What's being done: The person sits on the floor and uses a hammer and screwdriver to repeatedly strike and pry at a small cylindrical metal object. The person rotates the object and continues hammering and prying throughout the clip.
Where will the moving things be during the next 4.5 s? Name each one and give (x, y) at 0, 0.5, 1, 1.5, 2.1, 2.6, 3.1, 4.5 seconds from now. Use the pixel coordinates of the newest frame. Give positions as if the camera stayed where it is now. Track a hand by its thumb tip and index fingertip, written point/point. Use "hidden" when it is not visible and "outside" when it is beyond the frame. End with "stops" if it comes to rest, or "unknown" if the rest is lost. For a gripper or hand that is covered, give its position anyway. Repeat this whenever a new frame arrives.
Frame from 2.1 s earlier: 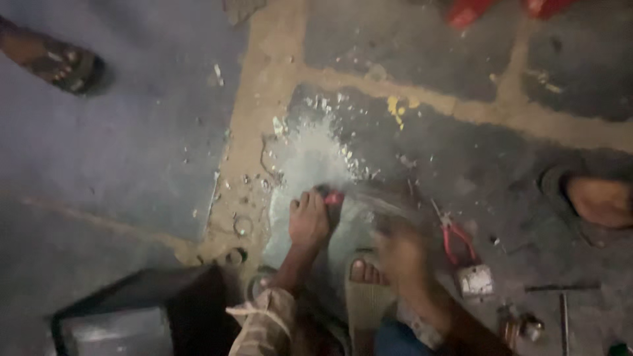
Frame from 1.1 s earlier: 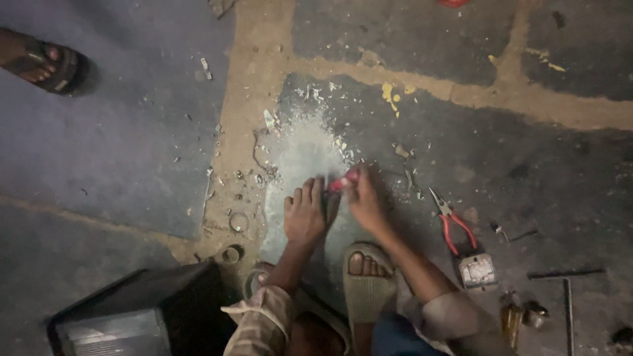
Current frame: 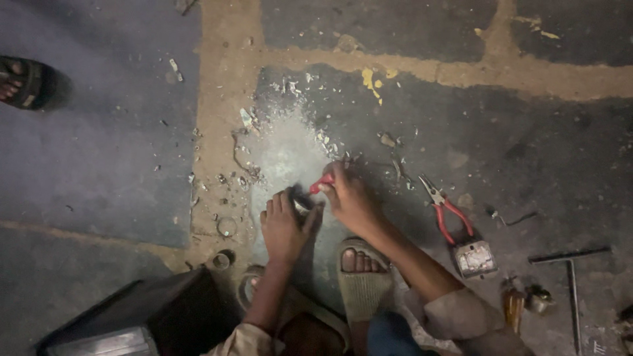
hammer: (381, 229) hidden hidden hidden (378, 218) (352, 206) (356, 207) (379, 225)
red-handled screwdriver: (319, 185) (316, 184) (316, 184) (309, 191) (310, 194) (313, 192) (314, 190) (312, 196)
left hand: (318, 208)/(289, 187) (318, 207)/(290, 183) (317, 207)/(288, 181) (311, 200)/(301, 177) (316, 197)/(305, 185) stops
right hand: (322, 185)/(329, 172) (316, 186)/(321, 177) (316, 187)/(321, 176) (305, 199)/(312, 183) (377, 238)/(395, 225) (351, 226)/(363, 214) (358, 221)/(368, 212) (377, 233)/(396, 212)

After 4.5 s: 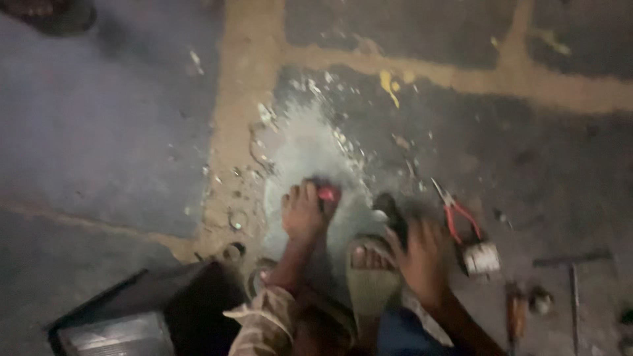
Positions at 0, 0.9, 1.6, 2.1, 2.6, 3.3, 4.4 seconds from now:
hammer: (395, 222) (400, 237) stops
red-handled screwdriver: (325, 194) (404, 211) stops
small cylindrical metal part: hidden (309, 207) (331, 222) (344, 232) (347, 241) (339, 241) (353, 245)
red-handled needle-nose pliers: (456, 211) (450, 206) (388, 236) (393, 249) (395, 260) (376, 277) (402, 260)
left hand: (332, 195)/(317, 185) (316, 221)/(299, 193) (346, 241)/(333, 205) (359, 252)/(346, 210) (370, 260)/(348, 221) (361, 255)/(349, 217) (364, 265)/(357, 219)
right hand: (386, 233)/(406, 213) (441, 223)/(461, 203) (385, 245)/(393, 237) (393, 258)/(399, 236) (385, 271)/(393, 256) (401, 266)/(367, 289) (396, 276)/(397, 259)

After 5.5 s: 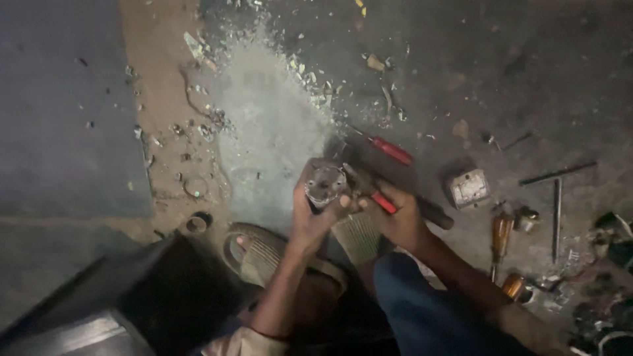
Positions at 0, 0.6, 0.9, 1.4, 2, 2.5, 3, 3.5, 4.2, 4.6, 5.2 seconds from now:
small cylindrical metal part: (325, 186) (331, 192) (332, 193) (343, 201) (343, 205) (342, 211) (346, 207) (347, 198) (345, 201) (343, 195) (331, 190)
red-handled needle-nose pliers: (376, 196) (390, 194) (387, 195) (385, 201) (384, 206) (389, 223) (389, 213) (384, 201) (385, 211) (390, 201) (409, 192)
left hand: (351, 201)/(337, 175) (353, 209)/(339, 176) (358, 211)/(337, 174) (363, 217)/(337, 173) (356, 225)/(330, 160) (360, 232)/(333, 165) (363, 226)/(337, 162) (370, 212)/(332, 155) (364, 221)/(335, 154) (367, 213)/(334, 154) (357, 208)/(329, 153)
right hand: (364, 203)/(364, 192) (383, 205)/(386, 191) (382, 206)/(385, 188) (385, 214)/(389, 197) (380, 220)/(383, 200) (381, 240)/(373, 236) (387, 227)/(392, 221) (379, 213)/(380, 199) (387, 228)/(381, 234) (394, 211)/(402, 201) (403, 199)/(406, 190)

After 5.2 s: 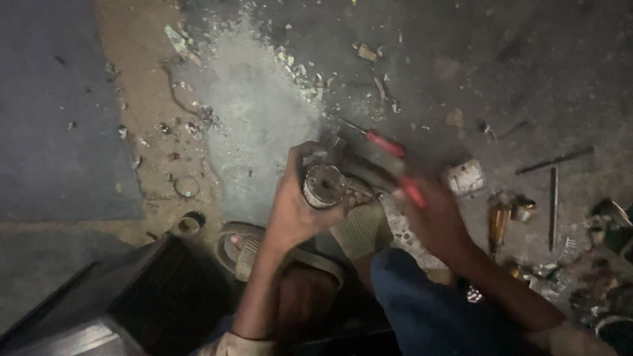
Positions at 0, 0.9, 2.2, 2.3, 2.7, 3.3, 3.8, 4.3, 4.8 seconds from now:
red-handled screwdriver: (376, 138) (376, 138) (357, 119) (367, 114) (392, 99) stops
small cylindrical metal part: (323, 186) (304, 172) (294, 163) (295, 159) (307, 165) (324, 168) stops
red-handled needle-nose pliers: (404, 185) (431, 130) (438, 133) (422, 120) (435, 140) (362, 172) (358, 179) (362, 184) (357, 180)
left hand: (350, 203)/(320, 148) (320, 187)/(305, 149) (301, 179)/(279, 141) (305, 177)/(281, 139) (324, 177)/(304, 142) (329, 185)/(315, 144) (325, 188)/(307, 139) (328, 188)/(315, 145) (326, 179)/(312, 142)
right hand: (398, 192)/(401, 183) (409, 158)/(424, 133) (384, 143)/(387, 114) (410, 132)/(428, 110) (430, 145)/(438, 137) (370, 189)/(375, 167) (367, 198)/(372, 180) (351, 197)/(354, 193) (359, 197)/(363, 184)

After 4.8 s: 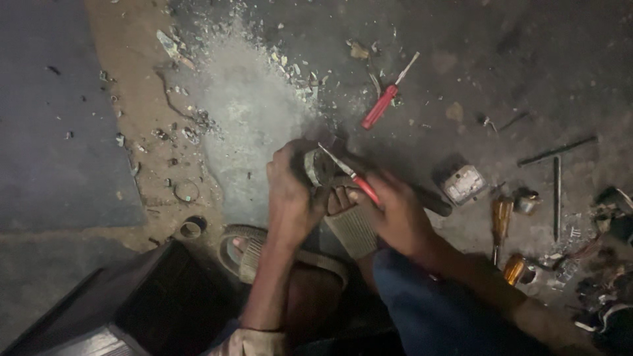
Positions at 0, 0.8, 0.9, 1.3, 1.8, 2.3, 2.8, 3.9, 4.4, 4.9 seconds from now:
red-handled screwdriver: (389, 94) (389, 94) (389, 94) (389, 94) (389, 94) (389, 94) (389, 92) (307, 146) (303, 148) (301, 148)
small cylindrical metal part: (318, 167) (322, 172) (324, 173) (324, 175) (302, 160) (293, 164) (296, 163) (283, 161) (286, 159) (290, 163)
red-handled needle-nose pliers: (356, 178) (364, 182) (366, 182) (360, 188) (404, 167) (429, 152) (434, 144) stops
left hand: (324, 178)/(308, 142) (324, 193)/(316, 149) (326, 194)/(320, 150) (335, 195)/(312, 152) (324, 171)/(279, 137) (307, 177)/(285, 144) (313, 180)/(294, 142) (295, 177)/(276, 141) (297, 174)/(276, 138) (302, 169)/(281, 122)
right hand: (359, 195)/(362, 182) (355, 200)/(355, 195) (360, 200)/(360, 201) (371, 198)/(352, 203) (405, 188)/(389, 176) (419, 168)/(422, 158) (393, 141)/(363, 116) (312, 154)/(306, 129) (311, 158)/(301, 135) (308, 156)/(297, 132)

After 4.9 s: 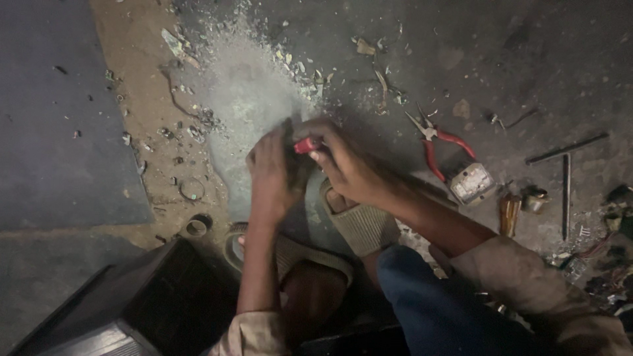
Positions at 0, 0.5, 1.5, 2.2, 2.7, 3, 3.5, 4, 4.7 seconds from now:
hammer: (404, 179) (404, 179) (360, 175) (420, 151) (385, 158) (406, 174) stops
red-handled screwdriver: (306, 146) (308, 153) (301, 146) (304, 139) (301, 142) (303, 146) (321, 138) (320, 145) (315, 151)
small cylindrical metal part: (295, 161) hidden hidden hidden hidden hidden (282, 153) (278, 162) (278, 164)
left hand: (306, 166)/(285, 119) (307, 157)/(299, 141) (303, 149)/(287, 130) (305, 141)/(296, 125) (307, 143)/(293, 133) (307, 154)/(291, 139) (290, 166)/(262, 137) (294, 169)/(261, 147) (297, 169)/(261, 149)
right hand: (313, 154)/(301, 130) (345, 154)/(345, 124) (363, 200)/(378, 177) (401, 205)/(409, 171) (383, 179)/(408, 151) (315, 180)/(317, 136) (327, 144)/(331, 126) (329, 154)/(332, 129) (327, 168)/(324, 135)

